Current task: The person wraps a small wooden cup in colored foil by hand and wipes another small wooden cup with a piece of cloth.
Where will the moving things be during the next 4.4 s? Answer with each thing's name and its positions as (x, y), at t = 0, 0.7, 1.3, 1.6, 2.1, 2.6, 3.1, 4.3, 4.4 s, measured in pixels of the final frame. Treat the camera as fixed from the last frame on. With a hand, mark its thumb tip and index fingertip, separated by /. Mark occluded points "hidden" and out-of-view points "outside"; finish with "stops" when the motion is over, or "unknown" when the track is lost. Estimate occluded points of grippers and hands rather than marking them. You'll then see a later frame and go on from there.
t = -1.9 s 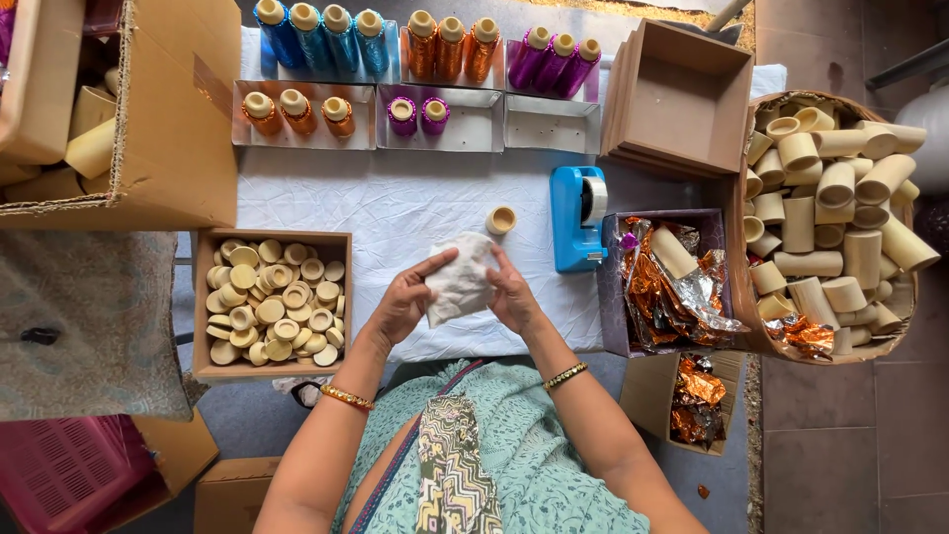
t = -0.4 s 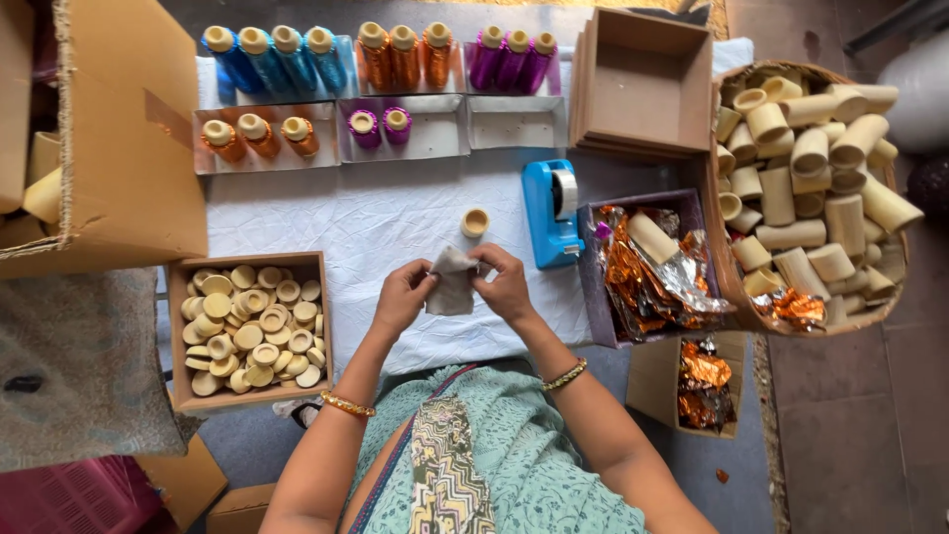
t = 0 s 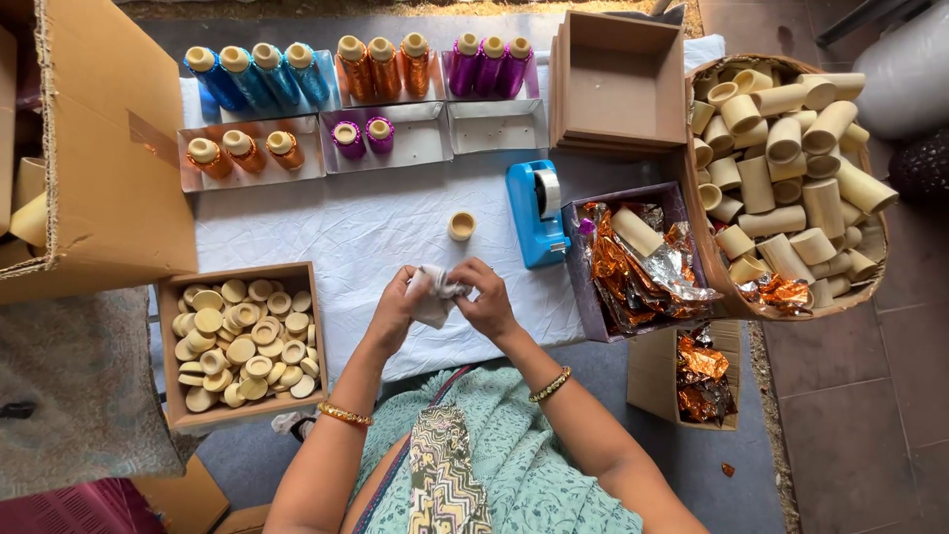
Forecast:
white wiping cloth: (434, 295) (404, 309) (451, 290) (445, 288) (392, 265) (403, 267) (419, 267) (414, 275) (422, 277)
left hand: (426, 279)/(427, 279) (396, 309)/(404, 307) (274, 311)/(283, 293) (281, 305)/(280, 299) (390, 265)/(386, 255) (416, 273)/(413, 253) (422, 270)/(419, 265) (401, 263)/(428, 245) (412, 269)/(431, 251)
right hand: (455, 294)/(449, 282) (417, 311)/(418, 266) (451, 290)/(448, 275) (454, 286)/(447, 280) (402, 287)/(385, 259) (426, 294)/(411, 260) (432, 272)/(429, 254) (416, 281)/(418, 263) (426, 269)/(425, 261)

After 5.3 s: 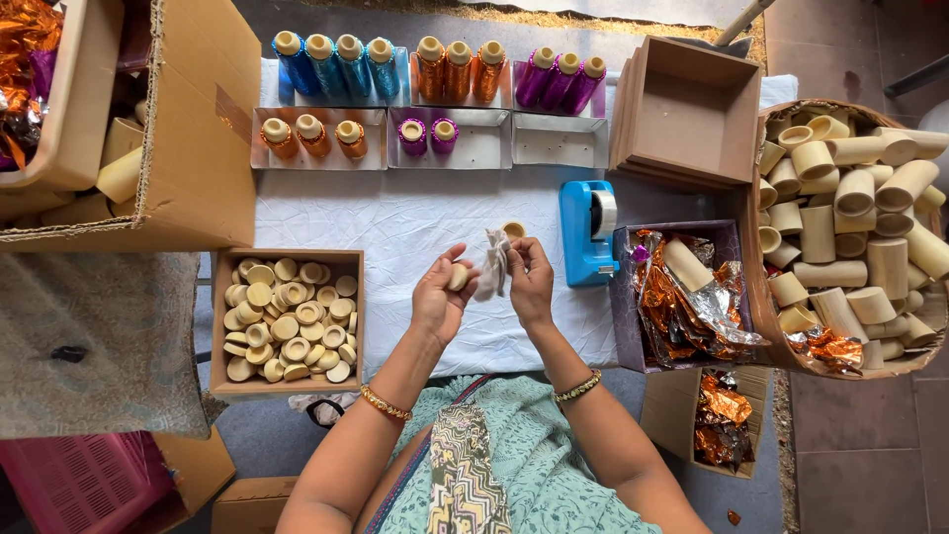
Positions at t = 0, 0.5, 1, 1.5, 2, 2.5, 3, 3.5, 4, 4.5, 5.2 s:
white wiping cloth: (494, 263) (451, 298) (469, 315) (461, 293) (481, 284) (458, 291) (456, 287) (454, 291) (459, 286) (459, 294) (476, 314)
left hand: (443, 257)/(460, 248) (448, 251)/(471, 237) (464, 259)/(479, 235) (452, 245)/(474, 235) (420, 236)/(455, 221) (451, 243)/(476, 236) (443, 254)/(470, 258) (435, 265)/(440, 247) (446, 268)/(464, 270) (448, 277)/(459, 266) (458, 278)/(470, 251)
right hand: (506, 250)/(506, 251) (460, 302)/(458, 286) (470, 288)/(465, 292) (461, 302)/(457, 293) (508, 271)/(494, 258) (459, 302)/(455, 280) (460, 289)/(456, 273) (454, 293)/(456, 282) (467, 294)/(468, 284) (460, 293)/(460, 284) (466, 291)/(459, 289)

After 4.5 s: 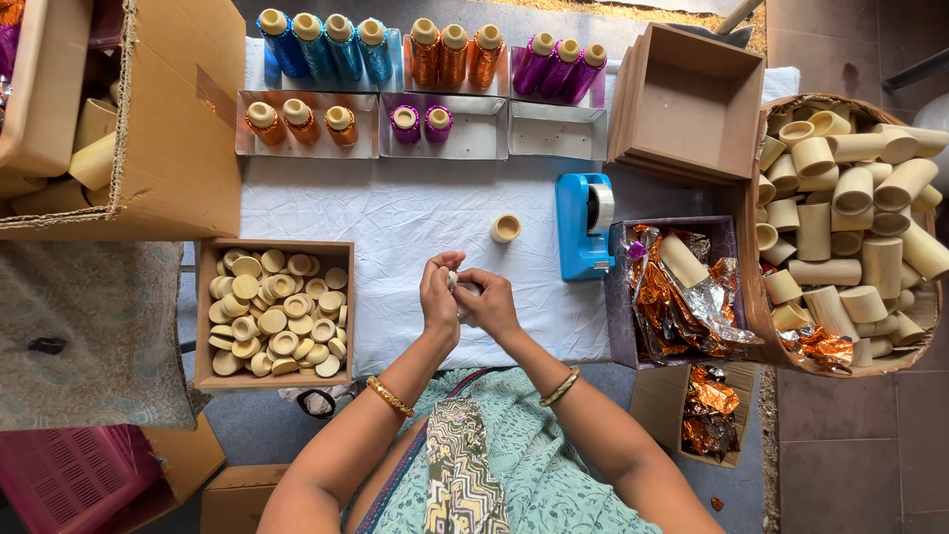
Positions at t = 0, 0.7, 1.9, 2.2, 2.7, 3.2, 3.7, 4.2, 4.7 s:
white wiping cloth: (455, 286) (472, 307) (473, 310) (453, 284) (460, 280) (464, 277) (477, 302) (479, 276) (484, 275)
left hand: (444, 268)/(456, 257) (454, 270)/(467, 243) (453, 273)/(447, 221) (452, 267)/(467, 240) (455, 267)/(480, 245) (460, 278)/(482, 231) (469, 278)/(487, 241) (455, 245)/(467, 219) (475, 259)/(473, 245)
right hand: (456, 285)/(456, 276) (462, 283)/(456, 281) (465, 282)/(457, 281) (459, 291)/(458, 279) (466, 284)/(467, 278) (472, 283)/(472, 270) (478, 272)/(471, 273) (486, 263)/(482, 245) (492, 255)/(487, 245)

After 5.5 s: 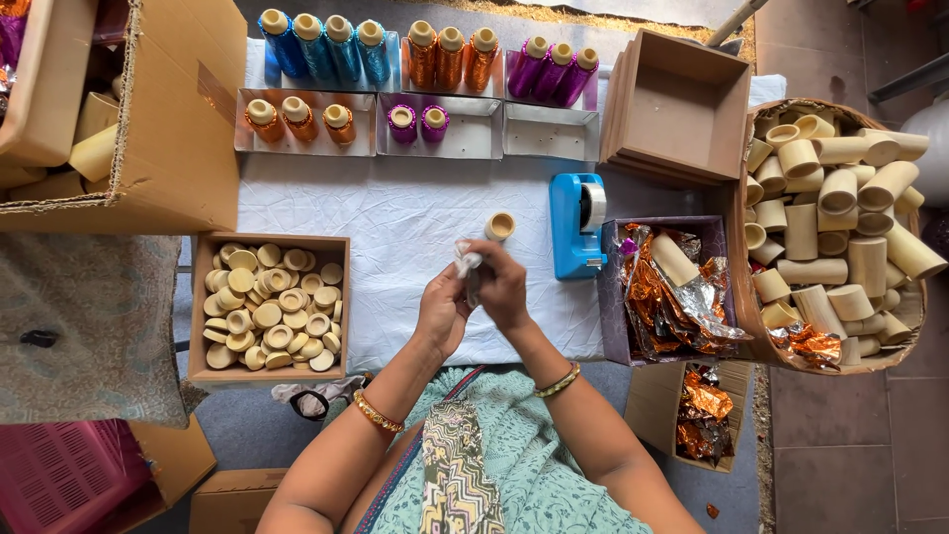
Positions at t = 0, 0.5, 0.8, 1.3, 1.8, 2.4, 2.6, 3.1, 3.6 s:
white wiping cloth: (470, 273) (446, 264) (449, 275) (462, 323) (452, 285) (455, 284) (461, 309) (454, 288) (458, 287)
left hand: (461, 270)/(475, 258) (441, 246)/(455, 231) (442, 256)/(448, 235) (436, 267)/(422, 232) (442, 260)/(466, 256) (449, 259)/(471, 258) (449, 268)/(463, 241) (446, 258)/(466, 257) (448, 258)/(470, 264)
right hand: (469, 267)/(466, 250) (457, 279)/(453, 261) (456, 288)/(453, 275) (451, 295)/(451, 285) (457, 296)/(455, 282) (458, 298)/(454, 285) (458, 294)/(454, 285) (457, 298)/(451, 283) (464, 295)/(458, 279)

